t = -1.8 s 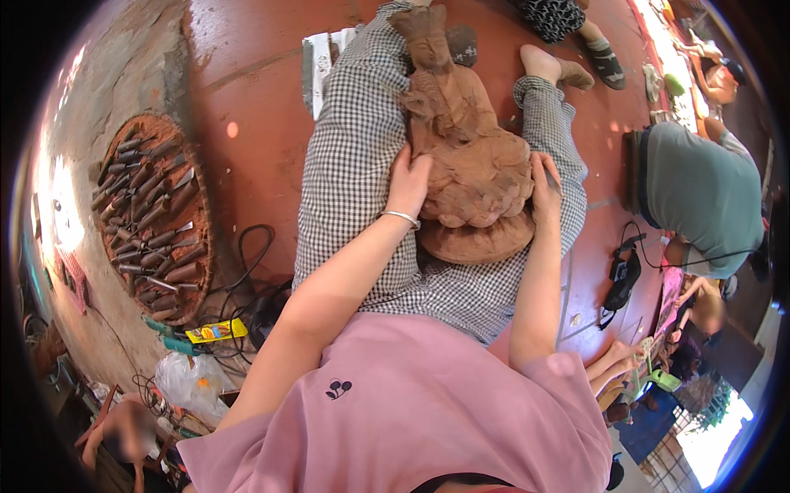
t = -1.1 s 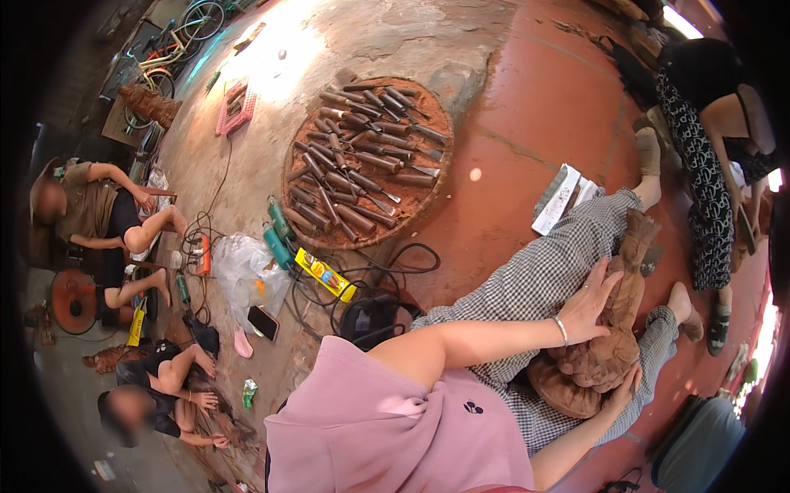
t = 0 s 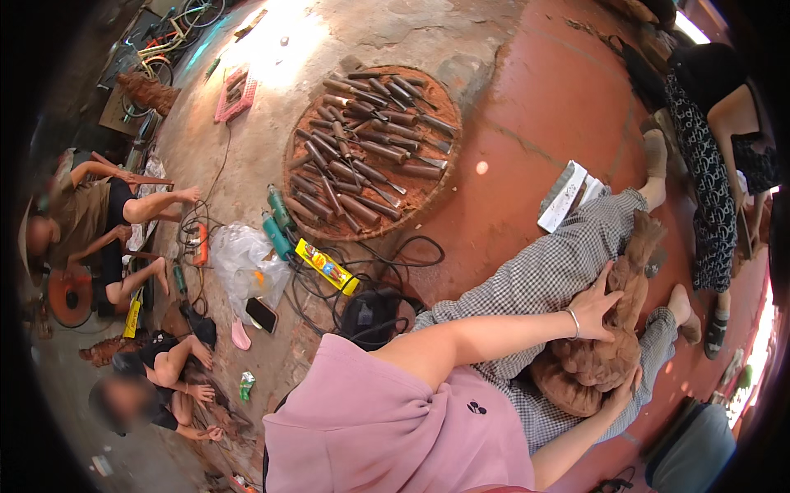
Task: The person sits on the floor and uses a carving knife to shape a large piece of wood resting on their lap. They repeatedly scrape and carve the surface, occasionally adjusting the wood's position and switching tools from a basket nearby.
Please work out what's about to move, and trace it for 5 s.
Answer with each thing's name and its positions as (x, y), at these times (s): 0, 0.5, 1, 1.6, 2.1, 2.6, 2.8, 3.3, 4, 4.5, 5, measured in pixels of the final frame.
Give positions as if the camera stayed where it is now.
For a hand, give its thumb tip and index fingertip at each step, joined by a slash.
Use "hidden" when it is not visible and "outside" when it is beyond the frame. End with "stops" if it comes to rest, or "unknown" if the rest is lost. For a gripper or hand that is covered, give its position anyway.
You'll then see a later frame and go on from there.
flat steel carving knife: hidden (632, 385) (643, 401) (662, 348) (650, 330) (653, 334) (669, 334) (655, 359) (660, 360) (664, 356) (651, 334)
left hand: (606, 339)/(619, 291) (611, 316)/(619, 285) (612, 295)/(616, 250) (613, 288)/(615, 263) stops
right hand: (636, 365)/(631, 360) (635, 361)/(630, 358) (652, 382)/(651, 375) (637, 353)/(642, 352) (629, 350)/(634, 341) (632, 344)/(637, 340) (645, 335)/(645, 338) (631, 352)/(635, 353) (636, 351)/(639, 352) (634, 348)/(638, 353) (629, 347)/(633, 339)

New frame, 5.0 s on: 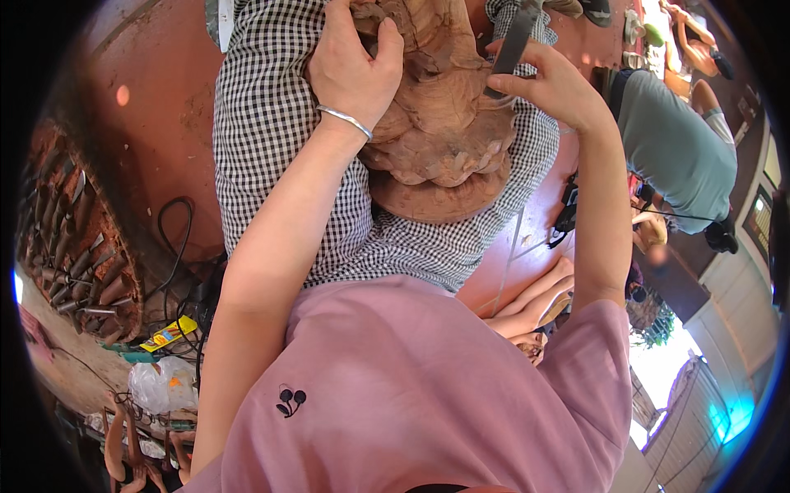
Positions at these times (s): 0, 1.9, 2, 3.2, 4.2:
flat steel carving knife: (513, 44) (562, 43) (579, 55) (537, 147) (522, 92)
right hand: (491, 80)/(487, 62) (525, 45)/(513, 42) (531, 54)/(522, 52) (508, 115)/(508, 110) (497, 108)/(507, 100)

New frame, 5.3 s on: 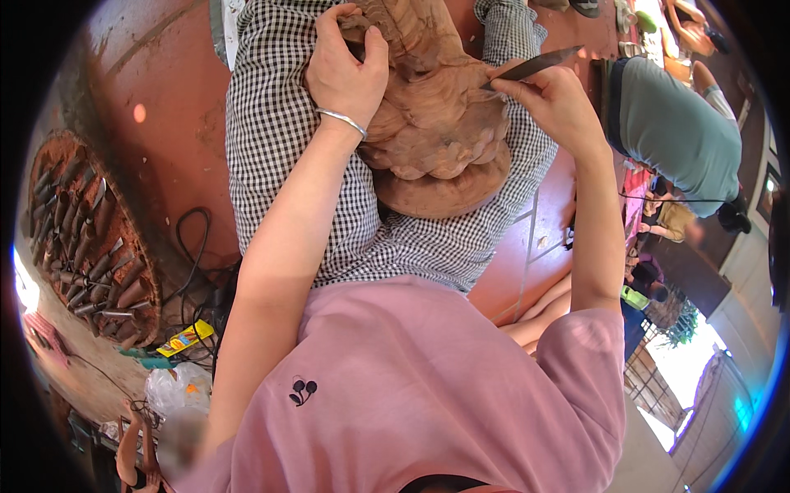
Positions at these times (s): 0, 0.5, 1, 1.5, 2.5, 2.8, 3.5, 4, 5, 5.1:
carved wooden statue: (428, 89) (428, 89) (426, 88) (430, 90) (430, 93) (433, 93) (423, 80) (419, 79) (401, 68) (402, 67)
flat steel carving knife: (533, 67) (480, 62) (489, 49) (569, 87) (558, 77) (562, 71) (555, 106) (552, 108) (510, 151) (512, 146)
left hand: (371, 28)/(351, 6) (373, 30)/(352, 7) (371, 28)/(353, 5) (375, 30)/(352, 9) (373, 29)/(351, 8) (374, 31)/(351, 10) (362, 31)/(342, 14) (347, 26)/(338, 13) (346, 20)/(331, 9) (347, 20)/(333, 10)
right hand: (491, 89)/(499, 79) (477, 88)/(496, 81) (476, 84)/(502, 81) (529, 83)/(526, 81) (505, 78)/(506, 74) (517, 72)/(515, 70) (521, 87)/(513, 91) (529, 86)/(514, 87) (499, 118)/(508, 121) (500, 115)/(507, 122)

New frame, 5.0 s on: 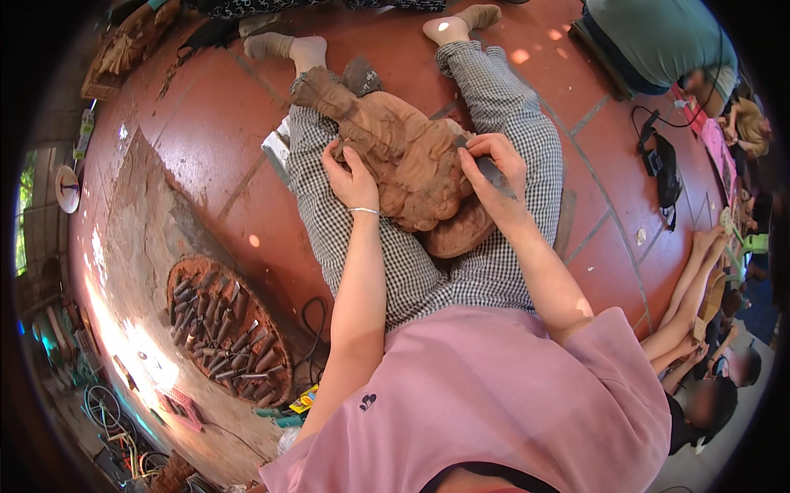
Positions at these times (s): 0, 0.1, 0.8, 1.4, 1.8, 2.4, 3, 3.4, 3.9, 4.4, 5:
flat steel carving knife: (490, 171) (489, 166) (491, 161) (499, 159) (497, 157) (471, 169) (478, 158) (512, 130) (493, 102) stops
right hand: (464, 153)/(473, 150) (464, 150)/(473, 151) (467, 147)/(474, 149) (472, 146)/(478, 149) (470, 154)/(476, 151) (464, 161)/(462, 150) (466, 152)/(468, 141) (481, 134)/(485, 124) (462, 126)/(458, 118) (457, 118)/(460, 121) (456, 111)/(459, 118)

